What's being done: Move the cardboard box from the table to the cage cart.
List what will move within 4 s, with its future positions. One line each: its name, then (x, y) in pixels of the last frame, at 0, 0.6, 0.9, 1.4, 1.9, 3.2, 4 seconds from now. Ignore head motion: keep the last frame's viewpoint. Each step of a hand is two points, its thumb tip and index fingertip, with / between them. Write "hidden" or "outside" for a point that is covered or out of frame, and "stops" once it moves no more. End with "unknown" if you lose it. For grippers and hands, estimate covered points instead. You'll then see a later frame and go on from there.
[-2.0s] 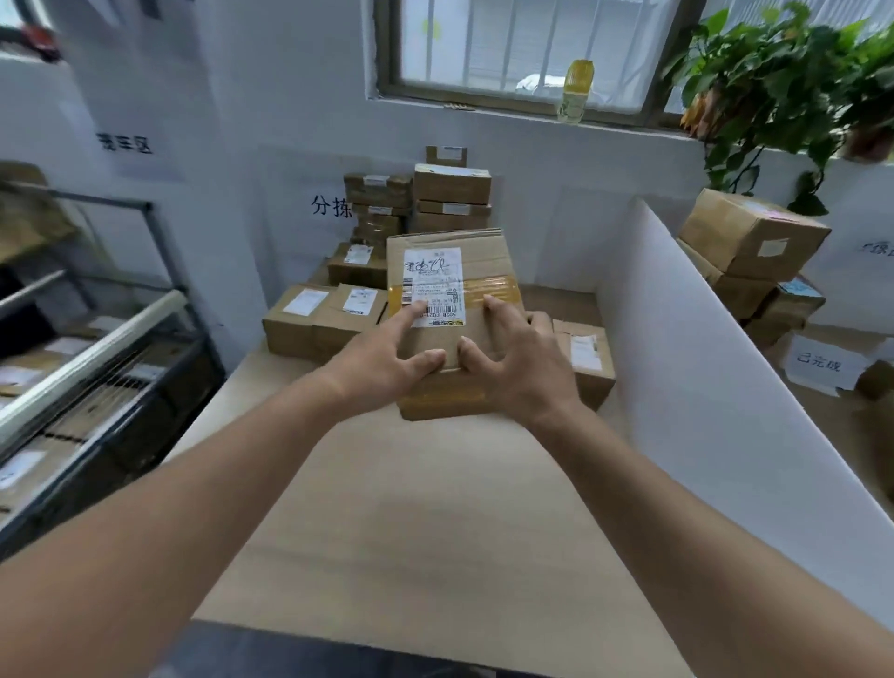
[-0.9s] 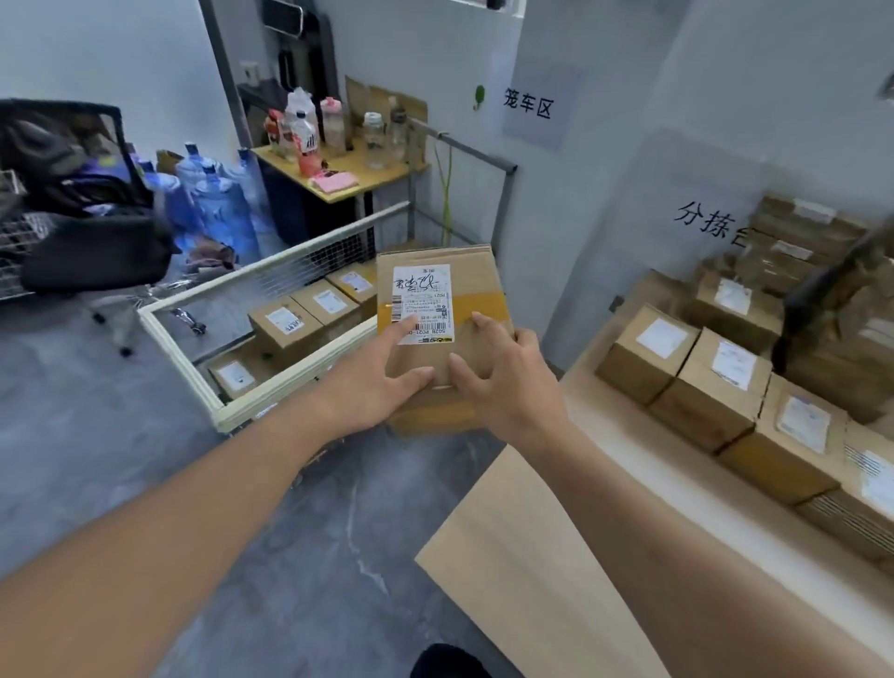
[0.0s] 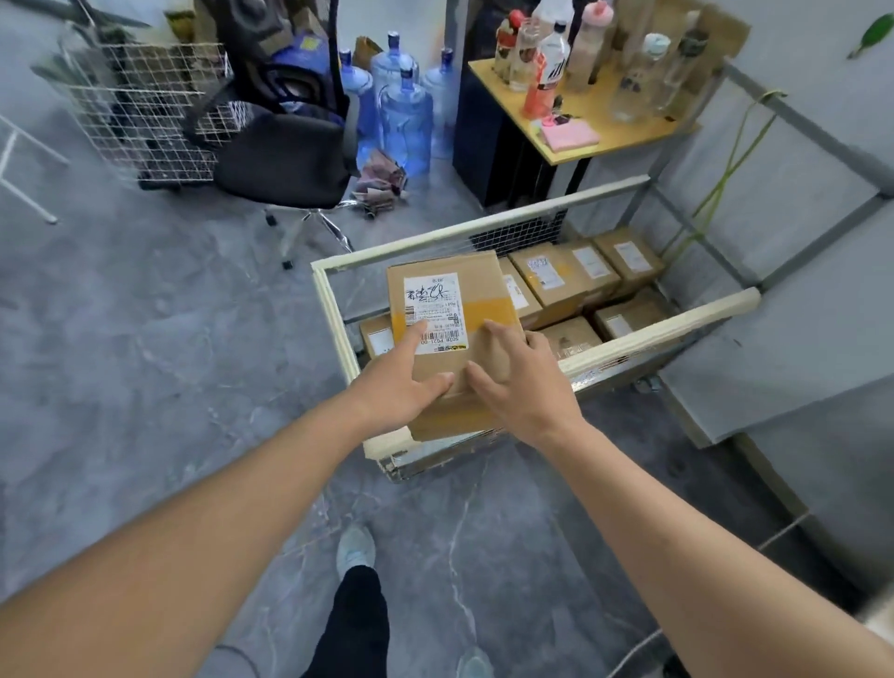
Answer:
cardboard box with yellow tape and handwritten label: (454, 331) (406, 308) (399, 320) stops
left hand: (450, 371)/(426, 315) (403, 320)/(385, 294) (395, 326)/(382, 310) (394, 338)/(377, 313) (399, 340)/(391, 313) (451, 186)/(461, 157) outside
right hand: (468, 360)/(489, 314) (414, 312)/(425, 292) (410, 322)/(415, 307) (409, 342)/(408, 322) (415, 343)/(406, 323) (449, 176)/(476, 165) outside

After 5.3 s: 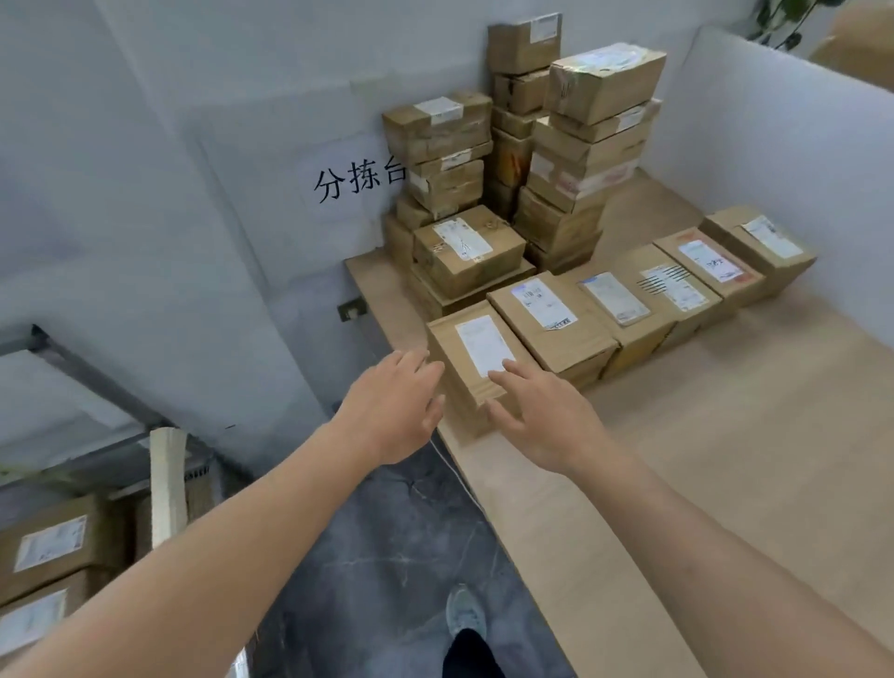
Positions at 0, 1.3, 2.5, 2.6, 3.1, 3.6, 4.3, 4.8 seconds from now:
small cardboard box with plain white label: (479, 352) (464, 366) (124, 474) (94, 493) (20, 525) (93, 530) (145, 508) (157, 507)
left hand: (441, 392)/(438, 368) (451, 399)/(443, 365) (117, 516)/(68, 488) (86, 536)/(32, 511) (46, 545)/outside (71, 536)/(63, 548) (151, 512)/(122, 522) (158, 511)/(136, 516)
right hand: (489, 398)/(492, 368) (472, 396)/(483, 361) (142, 480)/(122, 450) (110, 498)/(89, 468) (42, 509)/(13, 494) (56, 513)/(58, 509) (143, 491)/(88, 497) (164, 499)/(116, 503)

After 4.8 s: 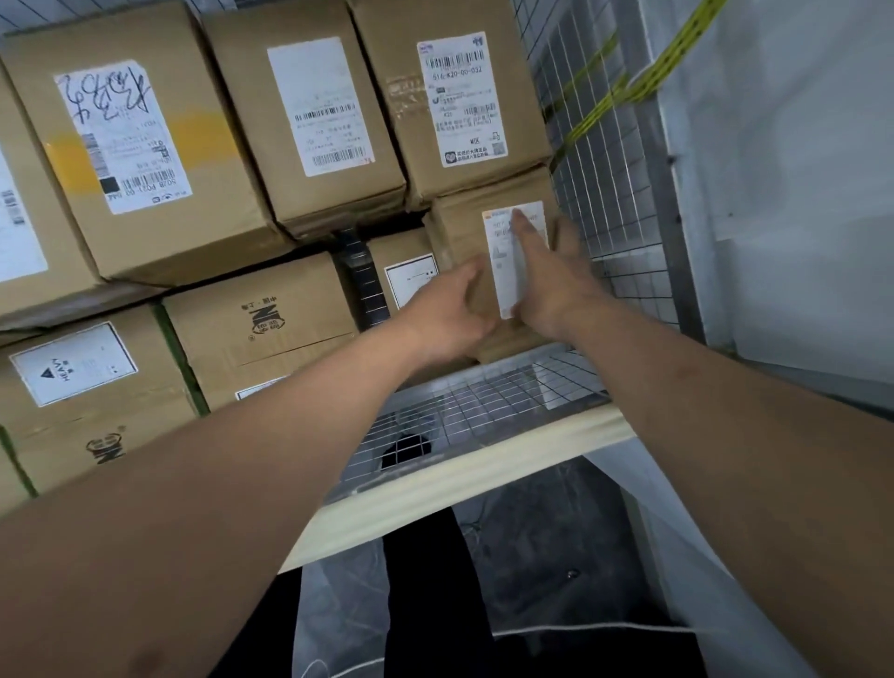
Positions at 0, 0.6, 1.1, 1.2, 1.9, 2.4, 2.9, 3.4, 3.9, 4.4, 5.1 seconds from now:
left hand: (492, 319)/(490, 258) (452, 292)/(463, 236) (437, 259)/(451, 156) (429, 253)/(466, 92) unknown
right hand: (514, 304)/(524, 209) (502, 275)/(513, 212) (493, 273)/(535, 200) (520, 290)/(587, 156) unknown

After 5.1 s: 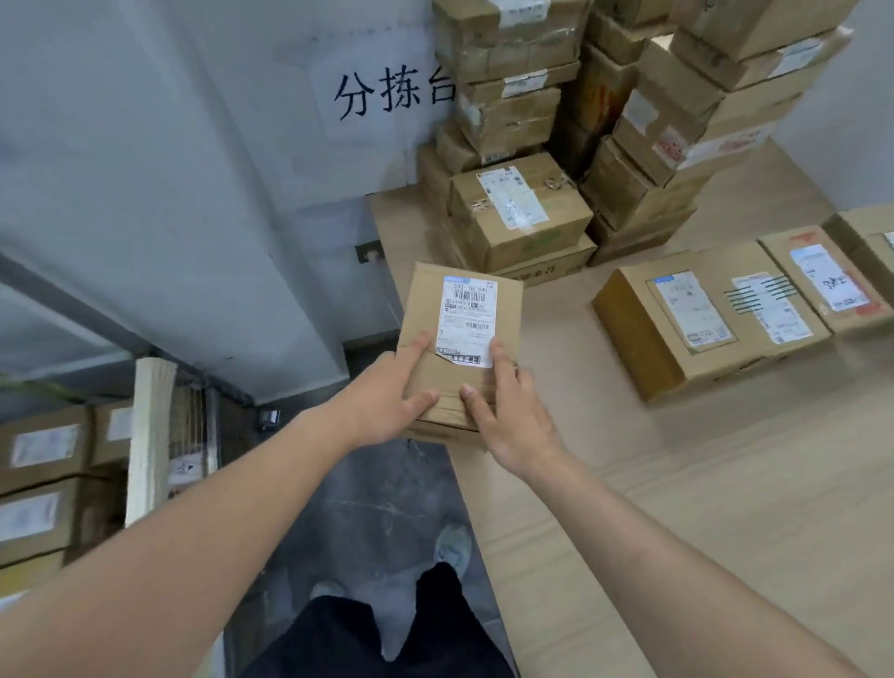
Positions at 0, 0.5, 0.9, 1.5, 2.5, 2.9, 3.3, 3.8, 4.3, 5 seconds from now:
cardboard box with torn-corner white and pale blue label: (460, 347) (228, 408) (40, 469) outside (101, 503) (122, 504) (132, 498) stops
left hand: (437, 392)/(429, 327) (210, 469)/(176, 392) (32, 532)/outside outside (112, 513)/(79, 527) (144, 519)/(80, 527) (132, 528)/(86, 523) (120, 522)/(93, 513) (3, 551)/outside outside
right hand: (469, 384)/(498, 339) (230, 452)/(251, 385) (41, 503)/(55, 432) outside (90, 486)/(59, 492) (133, 479)/(79, 490) (146, 474)/(99, 481) (127, 492)/(95, 491) (3, 525)/(9, 504) outside

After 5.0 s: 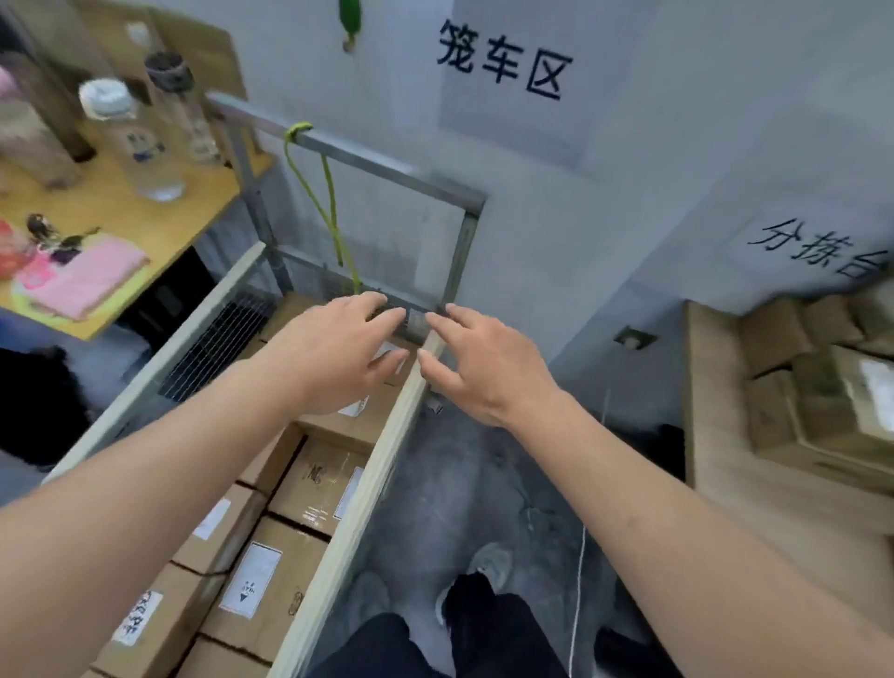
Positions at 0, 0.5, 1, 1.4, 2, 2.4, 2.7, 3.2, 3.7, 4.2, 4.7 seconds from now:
cardboard box with framed label and bright blue logo: hidden outside outside outside outside outside outside outside outside outside (643, 457)
left hand: (407, 347)/(400, 305) (721, 408)/(701, 348) outside outside outside outside outside outside outside outside (662, 537)/(630, 422)
right hand: (420, 350)/(431, 312) (725, 424)/(729, 375) outside outside outside outside outside outside outside outside (684, 509)/(711, 458)

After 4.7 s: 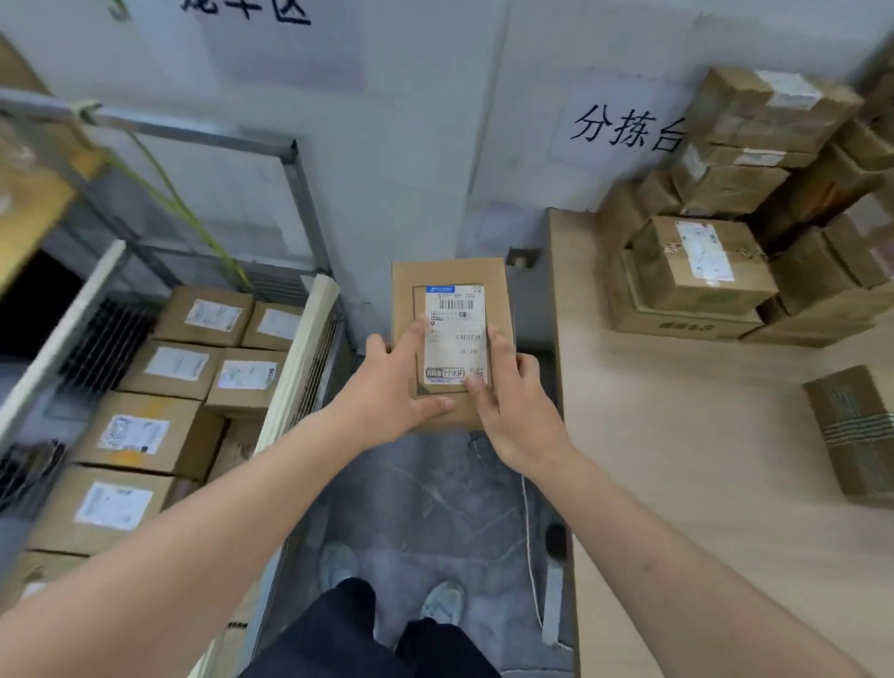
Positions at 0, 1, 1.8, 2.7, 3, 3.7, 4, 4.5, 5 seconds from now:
cardboard box with framed label and bright blue logo: (453, 341) (179, 334) (196, 428) (229, 446) stops
left hand: (455, 399)/(421, 310) (211, 363)/(141, 335) (191, 433)/(164, 438) (260, 458)/(215, 455) (250, 461)/(218, 454) (202, 449)/(185, 438) (158, 433)/(152, 422) (146, 361)/(148, 319) (387, 383)/(396, 299)
right hand: (472, 372)/(495, 324) (207, 341)/(197, 305) (199, 409)/(188, 401) (261, 423)/(219, 431) (250, 422)/(229, 429) (209, 432)/(195, 424) (170, 419)/(162, 401) (170, 348)/(180, 316) (418, 386)/(440, 309)

